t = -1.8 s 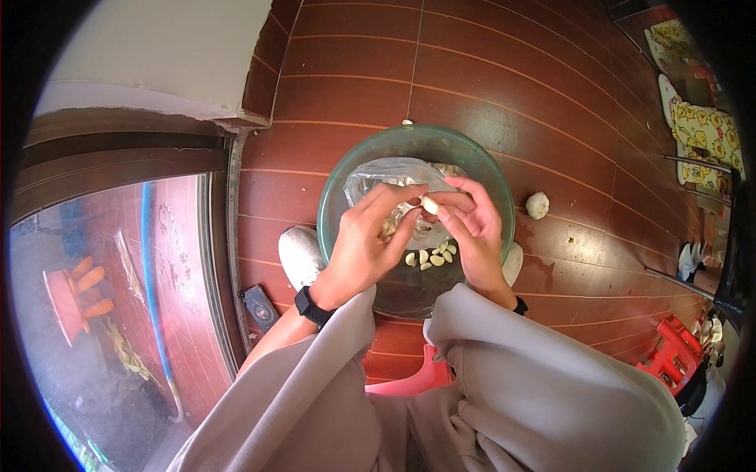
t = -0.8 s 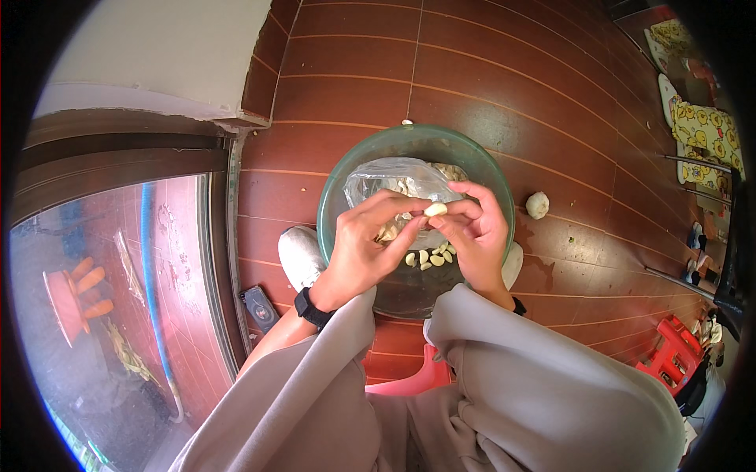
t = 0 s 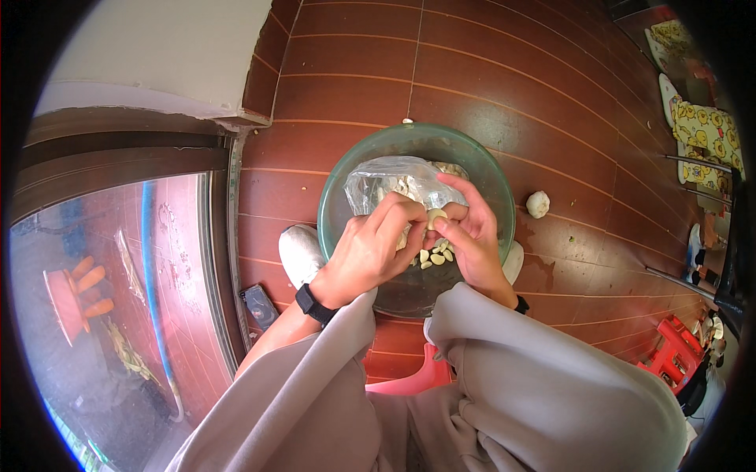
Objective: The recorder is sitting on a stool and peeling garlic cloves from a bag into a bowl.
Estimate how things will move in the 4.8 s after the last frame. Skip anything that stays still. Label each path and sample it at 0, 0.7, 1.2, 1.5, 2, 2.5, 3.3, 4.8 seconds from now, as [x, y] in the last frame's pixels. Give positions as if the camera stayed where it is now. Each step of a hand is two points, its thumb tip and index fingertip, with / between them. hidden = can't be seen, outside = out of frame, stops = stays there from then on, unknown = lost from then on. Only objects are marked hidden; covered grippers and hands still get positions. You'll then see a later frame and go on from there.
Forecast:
pale peeled garlic clove: [435, 217] [437, 224] [436, 230] [448, 232] [437, 236] [438, 230] [440, 225] [436, 236]
right hand: [435, 221]/[438, 177] [441, 224]/[435, 177] [439, 234]/[429, 179] [453, 232]/[430, 179] [441, 235]/[427, 183] [442, 231]/[429, 182] [436, 233]/[431, 184] [434, 242]/[434, 190]

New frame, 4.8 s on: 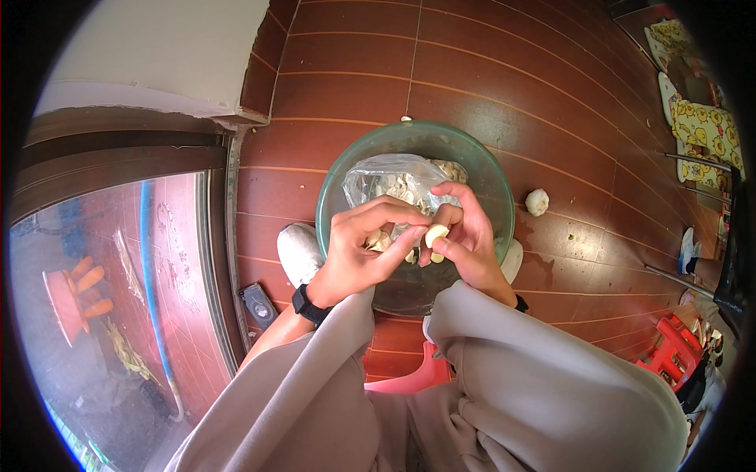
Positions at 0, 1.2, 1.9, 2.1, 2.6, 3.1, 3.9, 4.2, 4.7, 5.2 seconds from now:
pale peeled garlic clove: [436, 234] [435, 229] [439, 233] [439, 231] [434, 217] [437, 213] [422, 251] [417, 264] stops
tan-skinned garlic clove: [378, 241] hidden hidden hidden [375, 228] [381, 235] [392, 208] [407, 212] [409, 222] [415, 219]
left hand: [414, 234]/[421, 223] [420, 235]/[415, 222] [424, 235]/[425, 220] [422, 231]/[423, 219] [399, 209]/[408, 196] [414, 223]/[424, 204] [390, 210]/[411, 184] [415, 223]/[420, 195] [412, 228]/[411, 213] [417, 225]/[418, 211]
right hand: [434, 240]/[434, 188] [433, 236]/[434, 186] [437, 238]/[435, 185] [433, 236]/[433, 186] [434, 225]/[439, 186] [428, 226]/[436, 203] [434, 268]/[430, 255] [431, 216]/[431, 188] [425, 226]/[423, 209] [429, 221]/[433, 214]

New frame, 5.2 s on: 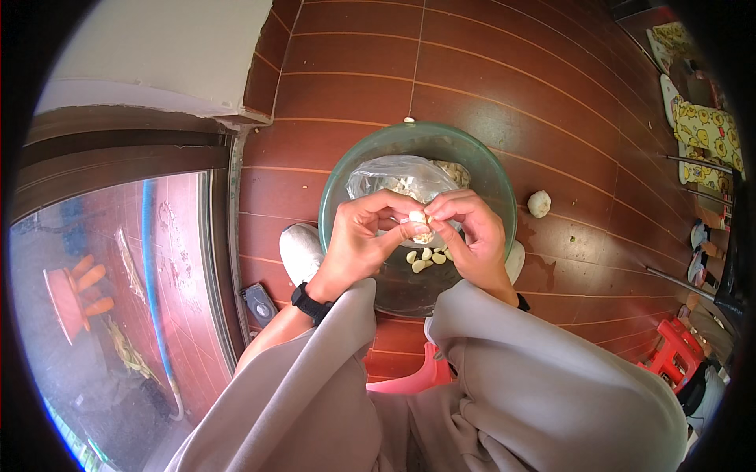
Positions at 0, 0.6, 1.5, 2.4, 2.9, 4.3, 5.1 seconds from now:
tan-skinned garlic clove: [417, 221] [419, 213] [412, 202] [428, 207] [429, 217] stops
white-skinned garlic clove: [424, 234] [430, 226] [452, 238] [468, 222] [466, 228] [467, 225] [470, 221]
left hand: [419, 227]/[420, 213] [421, 218]/[417, 200] [407, 209]/[406, 193] [418, 210]/[422, 197] [412, 224]/[416, 214] [410, 214]/[415, 204] [413, 212]/[414, 203]
right hand: [431, 223]/[435, 215] [439, 216]/[445, 210] [450, 209]/[439, 186] [429, 217]/[439, 184] [429, 225]/[433, 187] [430, 219]/[437, 191] [433, 215]/[439, 189]

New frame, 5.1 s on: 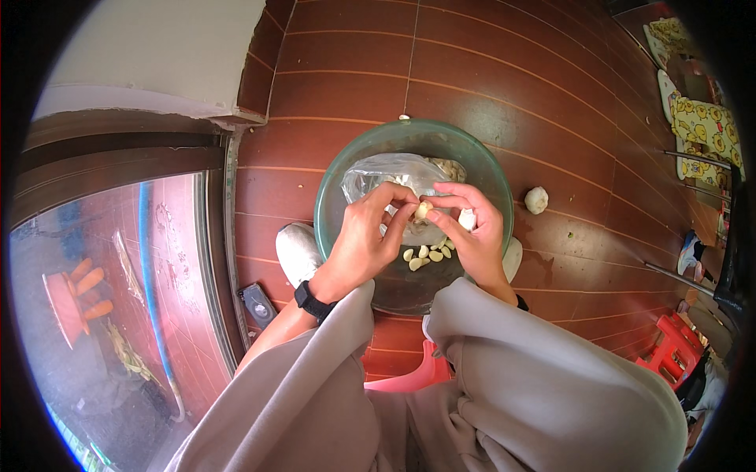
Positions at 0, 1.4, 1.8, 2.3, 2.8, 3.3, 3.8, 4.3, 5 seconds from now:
tan-skinned garlic clove: [423, 211] [423, 218] [424, 218] [423, 217] [423, 216] [418, 208] [427, 196] [423, 204] [421, 212]
white-skinned garlic clove: [467, 218] [462, 222] [463, 224] [461, 224] [463, 221] [455, 226] [461, 216] [459, 222] [455, 230]
right hand: [429, 212]/[435, 186] [429, 216]/[431, 192] [429, 218]/[429, 194] [428, 220]/[427, 194] [429, 214]/[429, 192] [420, 217]/[418, 197] [425, 206]/[424, 189] [426, 212]/[422, 193] [421, 222]/[415, 199]

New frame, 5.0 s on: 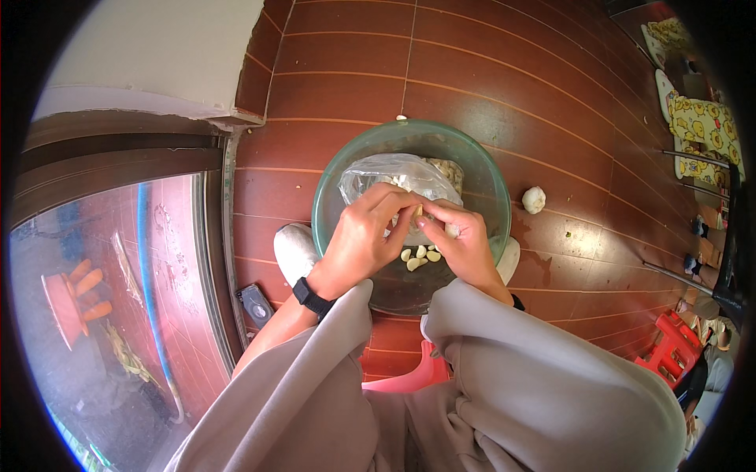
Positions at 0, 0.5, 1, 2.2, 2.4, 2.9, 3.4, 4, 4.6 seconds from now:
right hand: [419, 222]/[413, 200] [420, 223]/[411, 203] [429, 208]/[418, 190] [424, 218]/[419, 199] [424, 219]/[418, 200] [426, 218]/[419, 201] [424, 221]/[419, 204] stops

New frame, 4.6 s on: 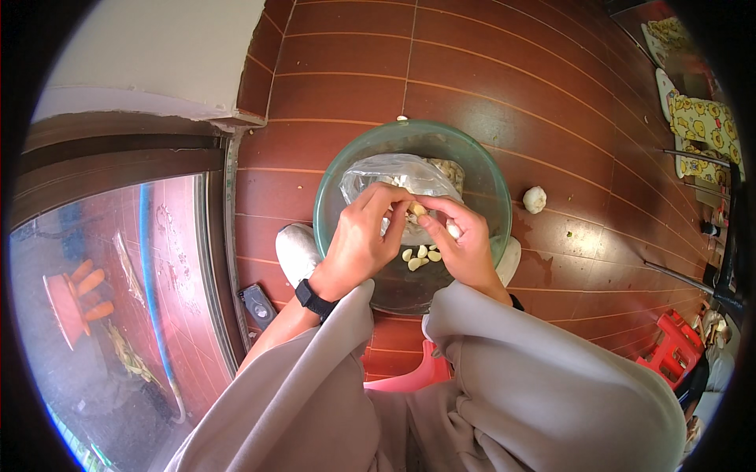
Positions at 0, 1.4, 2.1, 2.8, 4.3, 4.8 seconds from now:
white-skinned garlic clove: [454, 230] [460, 227] hidden hidden [467, 216] [470, 220]
left hand: [402, 207]/[405, 196] [408, 214]/[415, 205] [407, 209]/[403, 197] [417, 218]/[406, 202] [408, 199]/[408, 193] [405, 201]/[410, 191]
right hand: [419, 219]/[416, 200] [432, 212]/[430, 210] [424, 201]/[418, 198] [421, 208]/[416, 200] [428, 206]/[425, 193] [432, 207]/[429, 194]

